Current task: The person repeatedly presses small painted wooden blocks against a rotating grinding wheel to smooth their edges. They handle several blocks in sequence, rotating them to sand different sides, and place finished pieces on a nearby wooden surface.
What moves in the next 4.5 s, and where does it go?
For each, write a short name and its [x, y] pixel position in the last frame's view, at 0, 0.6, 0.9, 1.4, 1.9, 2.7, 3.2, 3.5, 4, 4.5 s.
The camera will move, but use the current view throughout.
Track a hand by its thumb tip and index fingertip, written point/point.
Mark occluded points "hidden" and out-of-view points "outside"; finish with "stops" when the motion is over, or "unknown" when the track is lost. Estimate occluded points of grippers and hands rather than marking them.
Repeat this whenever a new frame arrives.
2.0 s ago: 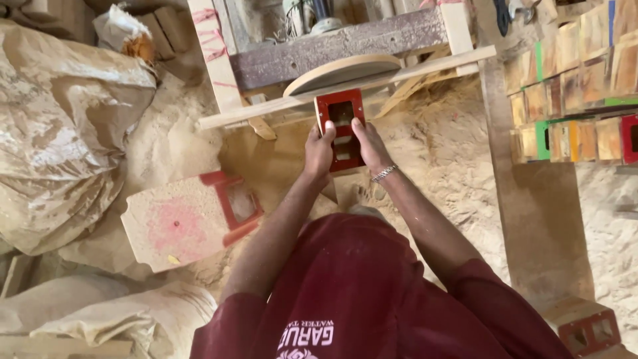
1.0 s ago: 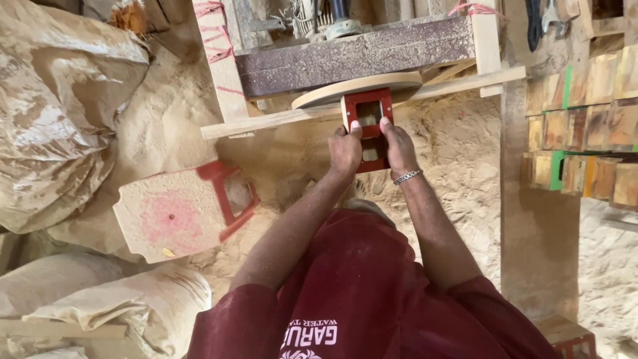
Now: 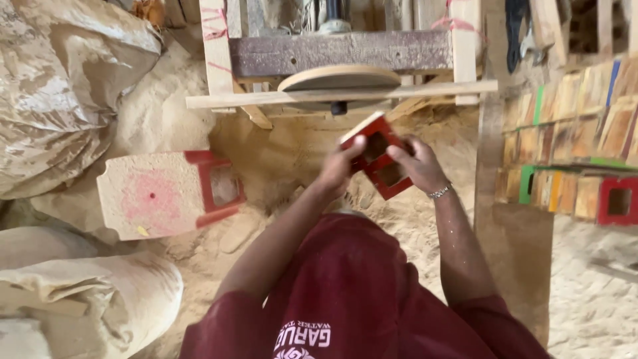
dark red wooden block with two cutouts: [379, 157] [331, 122] [326, 131] [329, 138] [317, 143] [306, 150] [317, 122] [306, 124] [319, 119] [295, 117]
left hand: [361, 138]/[363, 134] [295, 119]/[309, 113] [291, 123]/[305, 122] [297, 123]/[309, 124] [294, 114]/[303, 119] [281, 157]/[294, 155] [293, 132]/[307, 126] [280, 131]/[288, 128] [298, 132]/[311, 129] [273, 108]/[276, 107]
right hand: [390, 148]/[389, 139] [358, 109]/[347, 120] [354, 120]/[341, 129] [356, 130]/[341, 142] [343, 149]/[317, 159] [328, 125]/[324, 130] [334, 85]/[349, 104] [331, 98]/[340, 121] [337, 82]/[353, 104] [329, 110]/[325, 117]

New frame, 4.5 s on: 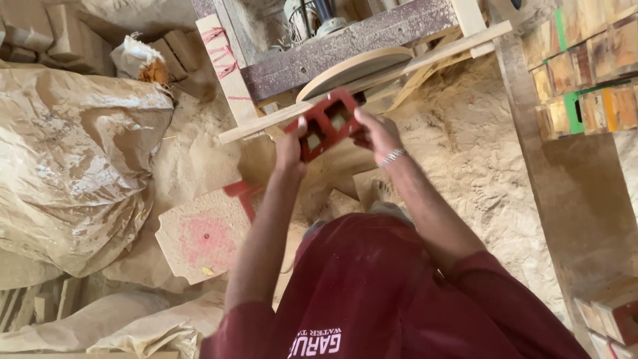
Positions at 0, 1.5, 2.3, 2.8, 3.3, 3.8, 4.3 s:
dark red wooden block with two cutouts: [326, 125] [340, 132] [335, 130] [337, 137] [349, 131] [326, 138] [340, 124]
left hand: [305, 120]/[307, 118] [311, 116]/[329, 119] [309, 113]/[326, 116] [318, 151]/[321, 152] [331, 145]/[345, 141] [301, 148]/[311, 148] [323, 142]/[336, 138]
right hand: [358, 112]/[355, 120] [363, 122]/[359, 129] [357, 131]/[351, 134] [357, 111]/[353, 119] [361, 98]/[373, 109] [345, 113]/[357, 132] [350, 88]/[367, 108]

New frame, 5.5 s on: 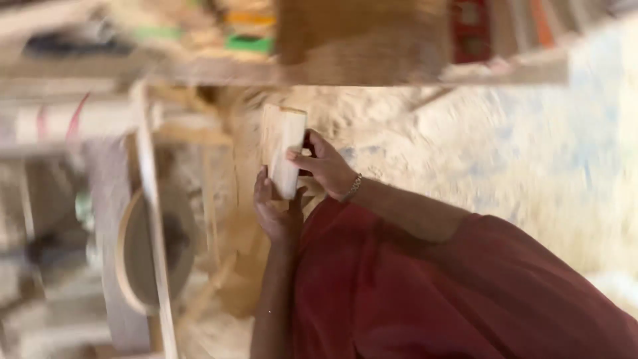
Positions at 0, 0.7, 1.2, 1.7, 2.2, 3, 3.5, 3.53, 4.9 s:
dark red wooden block with two cutouts: [285, 153] [495, 21] [399, 105] stops
bright red wooden block with two cutouts: outside outside outside [162, 198] outside outside outside outside outside
left hand: [303, 183]/[268, 179] [292, 221]/[283, 221] [283, 228]/[276, 230] [263, 224]/[246, 210] [233, 315]/[207, 309] outside/[172, 340] [171, 334]/[184, 324] [172, 326]/[184, 318] [232, 265]/[178, 285]
right hand: [293, 157]/[291, 138] [466, 34]/[481, 20] [309, 30]/outside [255, 180]/[260, 170] [218, 279]/[192, 245] [136, 316]/[170, 304] [148, 282]/[177, 275] [149, 275]/[176, 269] [211, 243]/[176, 223]

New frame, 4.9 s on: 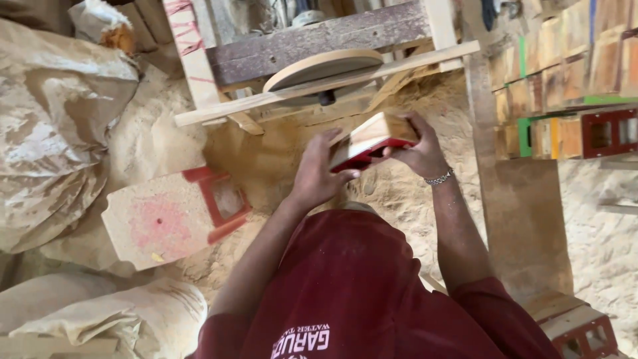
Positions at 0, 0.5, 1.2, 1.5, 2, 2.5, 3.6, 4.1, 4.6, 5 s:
bright red wooden block with two cutouts: [373, 143] [311, 126] [328, 123] [362, 112] [389, 84] [336, 145] [284, 115] [305, 118] [377, 94] [430, 76]
left hand: [355, 175]/[336, 131] [296, 120]/[306, 121] [317, 125]/[322, 129] [348, 106]/[350, 109] [378, 82]/[373, 89] [308, 142]/[314, 138] [257, 122]/[270, 125] [279, 128]/[284, 132] [355, 101]/[351, 109] [404, 82]/[402, 91]
right hand: [380, 154]/[393, 119] [326, 110]/[312, 118] [345, 105]/[339, 128] [378, 94]/[367, 106] [406, 71]/[395, 81] [362, 110]/[358, 102] [315, 104]/[312, 125] [336, 106]/[337, 130] [415, 82]/[405, 103] [470, 66]/[454, 86]

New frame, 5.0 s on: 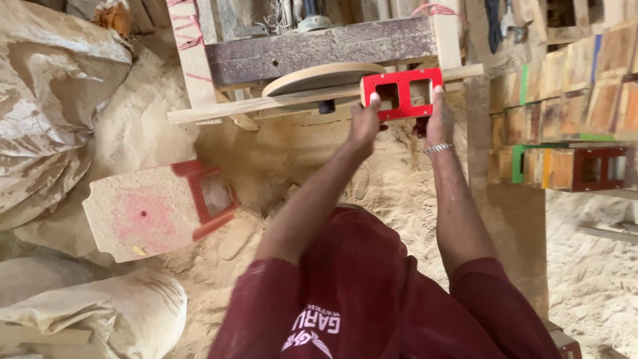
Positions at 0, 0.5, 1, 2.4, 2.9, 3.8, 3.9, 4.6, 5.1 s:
bright red wooden block with two cutouts: [403, 95] [352, 162] [305, 122] [402, 89] [345, 129] [335, 128] [337, 126] [339, 126] [324, 137]
left hand: [377, 99]/[376, 107] [341, 163]/[341, 142] [292, 118]/[305, 122] [393, 82]/[390, 91] [312, 123]/[319, 115] [308, 108]/[322, 114] [309, 108]/[324, 112] [318, 108]/[327, 108] [307, 142]/[310, 144]
right hand: [441, 89]/[426, 107] [362, 154]/[371, 134] [321, 108]/[311, 122] [424, 76]/[408, 86] [385, 109]/[375, 108] [364, 130]/[343, 142] [366, 123]/[348, 135] [369, 132]/[348, 141] [347, 113]/[342, 117]

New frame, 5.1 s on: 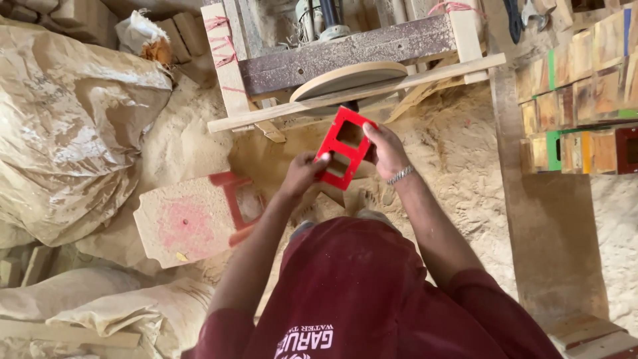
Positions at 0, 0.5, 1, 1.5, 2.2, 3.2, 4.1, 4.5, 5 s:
bright red wooden block with two cutouts: [344, 149] [352, 127] [332, 121] [347, 123] [363, 145] [347, 133] [333, 156] [325, 147] [348, 121]
left hand: [327, 154]/[330, 155] [330, 141]/[345, 138] [303, 121]/[314, 124] [322, 127]/[332, 127] [329, 141]/[327, 135] [320, 116]/[335, 118] [314, 141]/[315, 129] [308, 152]/[313, 151] [326, 134]/[341, 130]
right hand: [367, 125]/[362, 129] [367, 98]/[373, 108] [362, 106]/[361, 123] [369, 94]/[380, 113] [388, 130]/[378, 131] [378, 131]/[365, 137] [352, 150]/[362, 132] [341, 123]/[337, 126] [362, 89]/[369, 106]

